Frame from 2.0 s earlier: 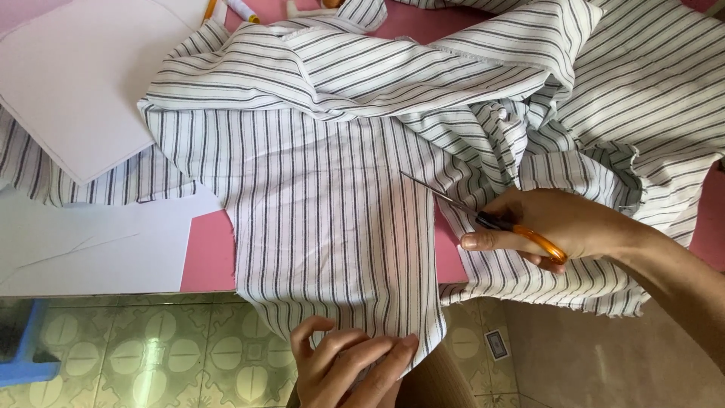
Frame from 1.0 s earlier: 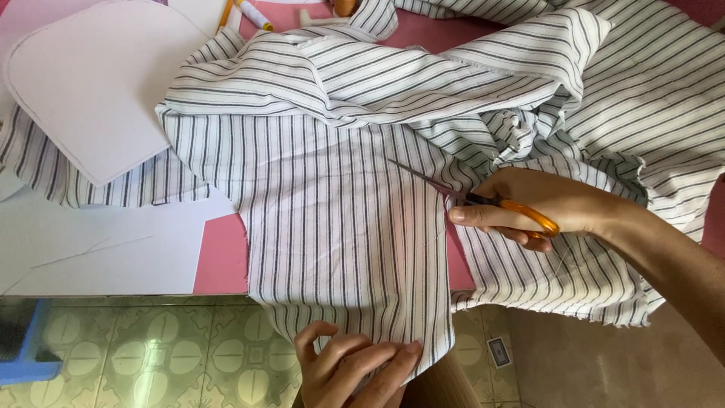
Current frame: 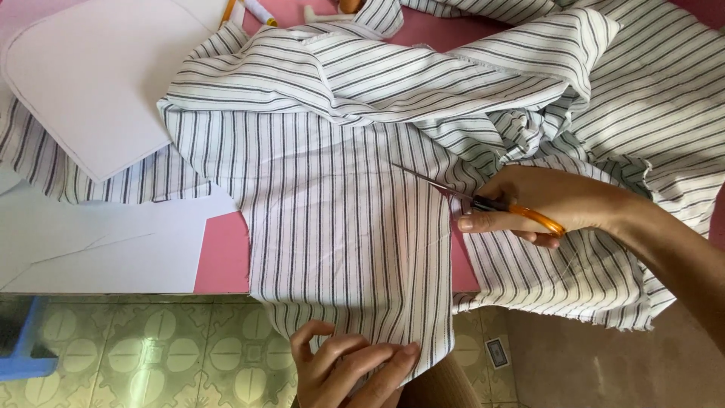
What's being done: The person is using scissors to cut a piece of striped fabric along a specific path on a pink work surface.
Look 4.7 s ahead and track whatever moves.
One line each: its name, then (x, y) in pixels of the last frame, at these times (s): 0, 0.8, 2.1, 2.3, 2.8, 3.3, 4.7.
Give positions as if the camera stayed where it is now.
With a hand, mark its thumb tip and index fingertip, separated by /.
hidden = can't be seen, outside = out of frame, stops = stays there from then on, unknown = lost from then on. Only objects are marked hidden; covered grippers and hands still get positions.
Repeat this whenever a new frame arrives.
orange-handled scissors: (480, 202) (481, 202) (482, 202) (482, 200) (484, 197) (487, 195) (458, 187)
left hand: (411, 344)/(414, 348) (408, 344)/(411, 348) (400, 350)/(399, 351) (398, 349)/(395, 350) (392, 339)/(390, 343) (381, 348)/(379, 342) (408, 353)/(412, 362)
right hand: (463, 229)/(491, 246) (465, 227)/(494, 246) (470, 232)/(476, 238) (476, 230)/(473, 234) (478, 231)/(502, 234) (487, 232)/(506, 232) (447, 213)/(484, 223)

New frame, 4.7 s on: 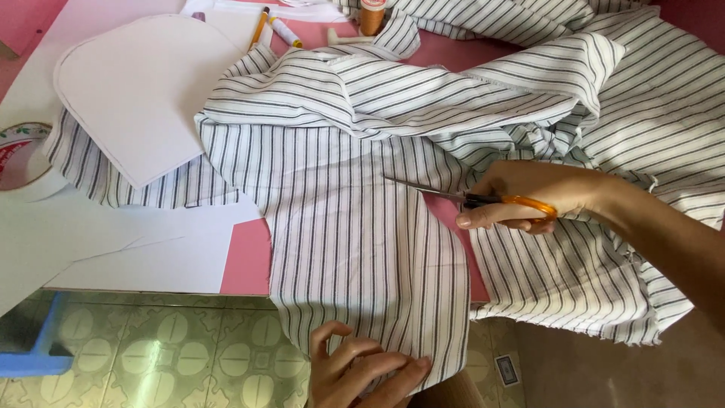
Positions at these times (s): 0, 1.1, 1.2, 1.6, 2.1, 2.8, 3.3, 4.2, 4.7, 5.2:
orange-handled scissors: (471, 199) (476, 208) (492, 222) (574, 272) (540, 323) (534, 362) (556, 234) (604, 148) (514, 157) (510, 143)
large striped fabric: (470, 154) (483, 159) (486, 156) (483, 174) (483, 194) (478, 191) (487, 178) (553, 141) stops
left hand: (422, 354)/(426, 362) outside/(426, 382) outside/(430, 399) (272, 348)/(259, 302) (274, 381)/(281, 348) outside/(296, 387) (272, 344)/(284, 298) (520, 314)/(519, 241) (510, 319)/(509, 248) (458, 318)/(473, 301)
right hand: (460, 224)/(496, 234) (464, 233)/(503, 243) (478, 249)/(529, 256) (555, 304)/(555, 303) (508, 350)/(502, 333) (476, 381)/(509, 378) (526, 248)/(567, 227) (562, 166)/(576, 164) (484, 195)/(485, 170) (501, 175)/(506, 151)

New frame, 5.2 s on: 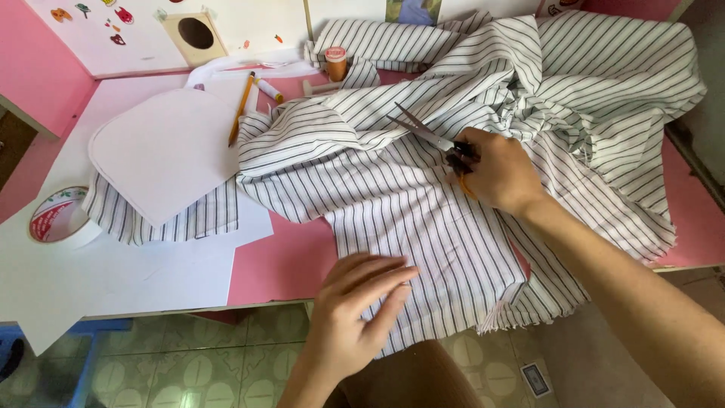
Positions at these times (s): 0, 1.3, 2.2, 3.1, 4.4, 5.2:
orange-handled scissors: (451, 148) outside (596, 304) (385, 7) (572, 222) (450, 258)
large striped fabric: (481, 142) (471, 221) (477, 170) (468, 120) (535, 146) (510, 140)
left hand: (407, 287)/(415, 272) (370, 357)/(374, 353) (340, 406)/outside (224, 300)/(226, 299) (454, 263)/(433, 199) (367, 207)/(382, 203)
right hand: (449, 176)/(451, 155) outside (542, 300)/(545, 301) (420, 34)/outside (574, 222)/(541, 233) (457, 251)/(432, 305)

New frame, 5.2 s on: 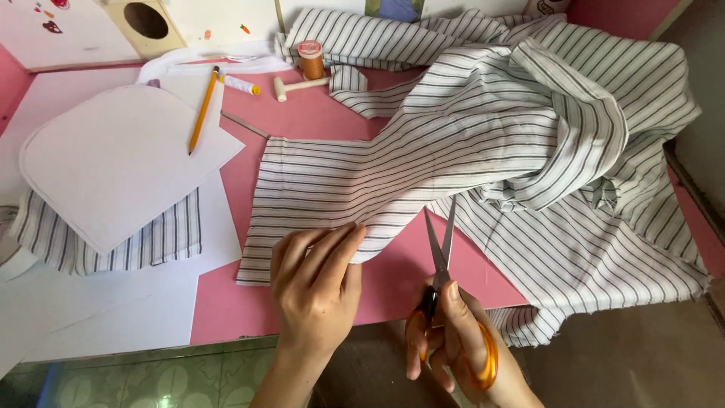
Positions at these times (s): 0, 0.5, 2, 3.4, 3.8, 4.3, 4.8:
orange-handled scissors: (439, 286) (415, 276) (431, 302) (465, 261) (440, 222) (437, 200) (433, 195)
large striped fabric: (510, 164) (513, 165) (491, 162) (511, 141) (510, 133) (508, 122) (512, 122)
left hand: (347, 233)/(363, 230) (327, 238)/(351, 234) (367, 146)/(350, 163) (408, 133)/(365, 164) (407, 121)/(363, 155) (402, 110)/(372, 145) (404, 110)/(373, 144)
right hand: (448, 281)/(419, 337) (413, 269)/(394, 331) (414, 310)/(417, 331) (444, 275)/(468, 309) (422, 229)/(425, 254) (429, 211)/(428, 248) (422, 203)/(418, 235)

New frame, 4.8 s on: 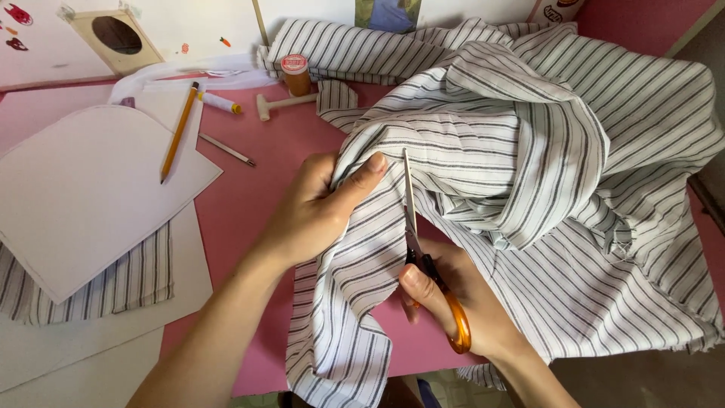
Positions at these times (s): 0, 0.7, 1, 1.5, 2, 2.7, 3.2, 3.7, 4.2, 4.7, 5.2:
orange-handled scissors: (417, 256) (414, 255) (415, 256) (415, 256) (415, 254) (415, 262) (412, 266) (411, 272) (409, 275) (414, 276) (408, 281)
large striped fabric: (510, 184) (509, 185) (510, 186) (509, 186) (506, 186) (503, 182) (499, 179) (496, 177) stops
left hand: (381, 161)/(346, 198) (382, 163)/(344, 198) (383, 164)/(344, 199) (382, 165)/(348, 201) (385, 168)/(346, 201) (366, 149)/(335, 189) (364, 162)/(334, 188) (349, 154)/(349, 112) (344, 153)/(341, 112) (351, 180)/(335, 96) (341, 144)/(342, 115)
right hand: (401, 274)/(400, 298) (389, 275)/(391, 293) (400, 281)/(395, 299) (397, 277)/(396, 298) (396, 277)/(399, 299) (383, 276)/(393, 301) (382, 287)/(414, 312) (378, 289)/(420, 316) (376, 299)/(423, 318) (392, 298)/(413, 318) (380, 308)/(404, 327)

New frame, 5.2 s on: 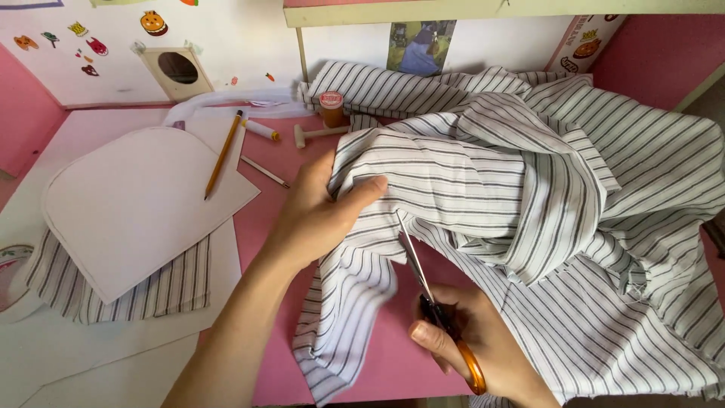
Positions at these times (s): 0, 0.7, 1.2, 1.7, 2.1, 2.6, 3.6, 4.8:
orange-handled scissors: (433, 304) (436, 304) (434, 305) (414, 270) (410, 257) (411, 258) (410, 265) (425, 254)
left hand: (381, 178)/(381, 153) (404, 184)/(398, 178) (400, 181)/(388, 182) (388, 168)/(386, 178) (384, 162)/(376, 186) (381, 159)/(368, 190) (375, 158)/(356, 190) (410, 183)/(370, 218)
right hand: (408, 327)/(427, 348) (413, 329)/(431, 347) (409, 330)/(431, 344) (391, 286)/(413, 309) (389, 271)/(396, 295) (383, 268)/(391, 293) (373, 282)/(423, 303) (394, 269)/(407, 283)

